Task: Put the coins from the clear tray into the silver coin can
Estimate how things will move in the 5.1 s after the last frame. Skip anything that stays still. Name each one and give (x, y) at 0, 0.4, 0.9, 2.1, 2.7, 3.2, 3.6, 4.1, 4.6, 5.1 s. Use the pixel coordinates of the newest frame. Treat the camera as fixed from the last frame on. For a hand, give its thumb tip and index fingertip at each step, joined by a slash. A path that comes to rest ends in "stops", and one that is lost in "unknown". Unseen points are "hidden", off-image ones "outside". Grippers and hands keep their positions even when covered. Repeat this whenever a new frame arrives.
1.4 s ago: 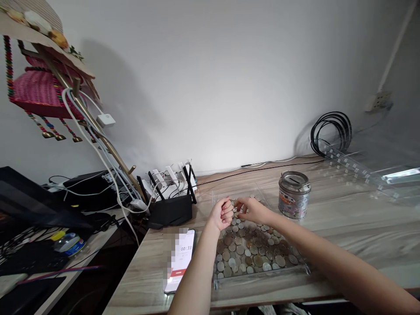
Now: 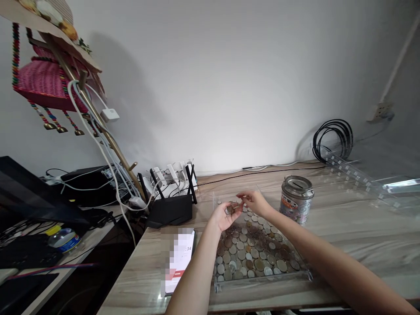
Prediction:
handful of coins: (230, 209) (224, 208) (225, 208) (232, 209) (235, 219) (238, 220) (235, 211) stops
left hand: (230, 203)/(233, 204) (227, 201)/(227, 204) (228, 202)/(230, 203) (232, 205)/(236, 204) (243, 210)/(242, 215) (247, 210)/(248, 214) (236, 209)/(239, 207) (236, 210)/(239, 205) (235, 208)/(238, 205) (240, 205)/(241, 201)
right hand: (243, 202)/(238, 200) (253, 211)/(250, 208) (248, 212)/(245, 208) (237, 201)/(235, 203) (296, 179)/(297, 182) (246, 211)/(243, 213) (288, 178)/(284, 180) (301, 179)/(298, 179) (295, 183)/(293, 182) (253, 199)/(249, 197)

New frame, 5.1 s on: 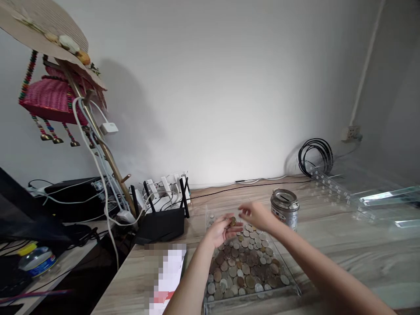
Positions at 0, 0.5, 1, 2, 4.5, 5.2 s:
handful of coins: (230, 225) (232, 230) (234, 235) hidden hidden hidden
left hand: (233, 220)/(235, 216) (234, 229)/(238, 223) (242, 234)/(244, 223) (219, 209)/(233, 214) unknown
right hand: (246, 213)/(242, 211) (284, 193)/(284, 196) (247, 221)/(243, 221) (226, 228)/(226, 228) (243, 274)/(240, 264) (260, 293)/(253, 285)

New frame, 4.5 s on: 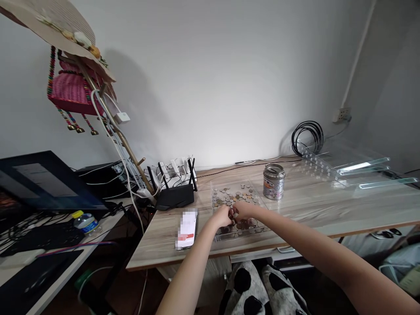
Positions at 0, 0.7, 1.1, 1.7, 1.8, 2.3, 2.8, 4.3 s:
handful of coins: hidden (238, 221) (238, 221) (236, 211) (235, 209) (233, 201) (230, 189) (229, 191)
right hand: (239, 222)/(236, 217) (249, 230)/(245, 227) (251, 232)/(248, 230) (254, 216)/(255, 215) (255, 216)/(258, 214) (236, 196)/(236, 198) (266, 164)/(265, 164) (274, 167)/(272, 167)

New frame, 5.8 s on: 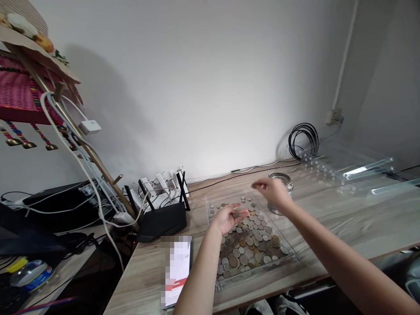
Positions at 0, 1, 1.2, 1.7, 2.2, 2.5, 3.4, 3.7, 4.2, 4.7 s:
handful of coins: hidden hidden hidden hidden hidden hidden hidden hidden (247, 238) (251, 250)
left hand: (236, 207)/(241, 204) (230, 201)/(238, 203) (231, 203)/(238, 203) (224, 196)/(238, 198) (228, 196)/(245, 197) (230, 199)/(234, 200) (243, 239)/(241, 221) (244, 248)/(243, 233) (251, 255)/(249, 238) (252, 265)/(255, 259)
right hand: (255, 187)/(253, 187) (247, 198)/(246, 200) (276, 174)/(278, 175) (244, 204)/(241, 203) (241, 215)/(242, 216) (272, 176)/(274, 178) (242, 227)/(236, 215) (256, 246)/(243, 227) (260, 257)/(252, 249) (267, 270)/(260, 262)

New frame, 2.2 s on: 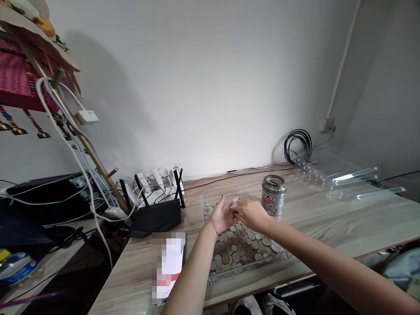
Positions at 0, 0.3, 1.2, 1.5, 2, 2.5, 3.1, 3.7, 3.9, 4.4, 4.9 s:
handful of coins: hidden hidden hidden hidden (241, 237) (243, 249) (241, 250) (242, 249) (241, 248) (241, 248) (232, 215)
left hand: (225, 195)/(241, 198) (225, 199)/(229, 200) (236, 238)/(235, 221) (237, 247)/(237, 232) (243, 254)/(242, 237) (244, 263)/(247, 257) (248, 257)/(248, 256) (248, 251)/(248, 253) (246, 251)/(248, 252) (246, 251)/(248, 253) (232, 209)/(238, 211)
right hand: (236, 214)/(237, 215) (268, 178)/(269, 180) (236, 226)/(230, 215) (248, 245)/(237, 227) (252, 256)/(245, 248) (259, 268)/(252, 261) (278, 253)/(265, 250) (271, 256)/(266, 255) (268, 257)/(254, 248) (268, 269)/(260, 261) (238, 216)/(241, 219)

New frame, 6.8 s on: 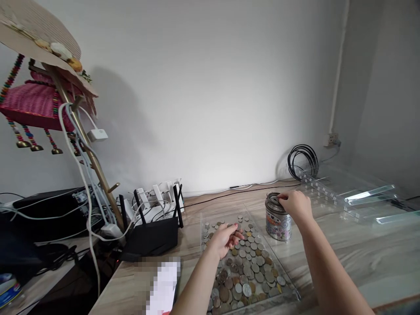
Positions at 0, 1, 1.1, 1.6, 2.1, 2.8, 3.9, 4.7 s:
right hand: (282, 198)/(279, 197) (281, 198)/(279, 198) (279, 198)/(278, 198) (240, 221)/(238, 220) (279, 203)/(279, 201) (240, 228)/(238, 228) (232, 226)/(231, 228) (251, 210)/(247, 209)

